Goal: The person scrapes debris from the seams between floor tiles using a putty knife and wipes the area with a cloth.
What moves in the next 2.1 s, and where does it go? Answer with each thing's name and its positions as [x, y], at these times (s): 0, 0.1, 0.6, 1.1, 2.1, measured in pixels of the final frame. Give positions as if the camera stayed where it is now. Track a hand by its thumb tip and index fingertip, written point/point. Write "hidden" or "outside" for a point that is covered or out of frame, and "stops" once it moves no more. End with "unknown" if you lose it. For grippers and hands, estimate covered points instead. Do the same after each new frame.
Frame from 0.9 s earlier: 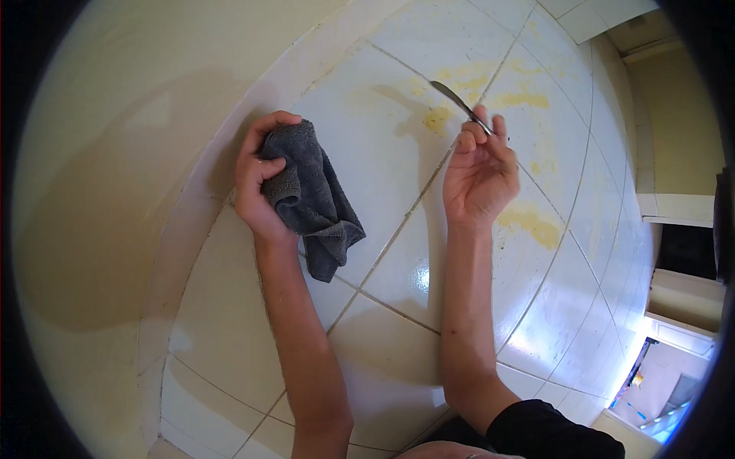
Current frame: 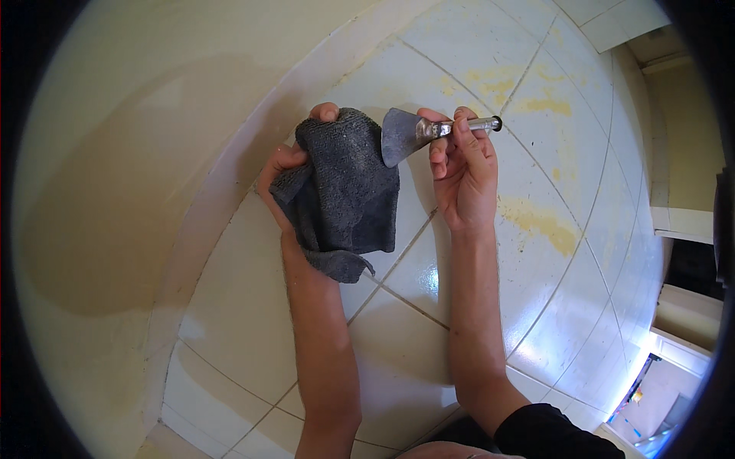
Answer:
dark gray cloth: [341, 193] [344, 192] [328, 194] [289, 214] [277, 223]
metal putty knife: [438, 130] [441, 132] [408, 162] [372, 175] [382, 167]
left hand: [290, 154]/[327, 112] [292, 154]/[328, 113] [273, 154]/[298, 128] [218, 177]/[236, 180] [309, 176]/[289, 190]
right hand: [471, 117]/[456, 117] [481, 119]/[464, 124] [472, 138]/[463, 161] [416, 131]/[370, 160] [414, 130]/[371, 160]

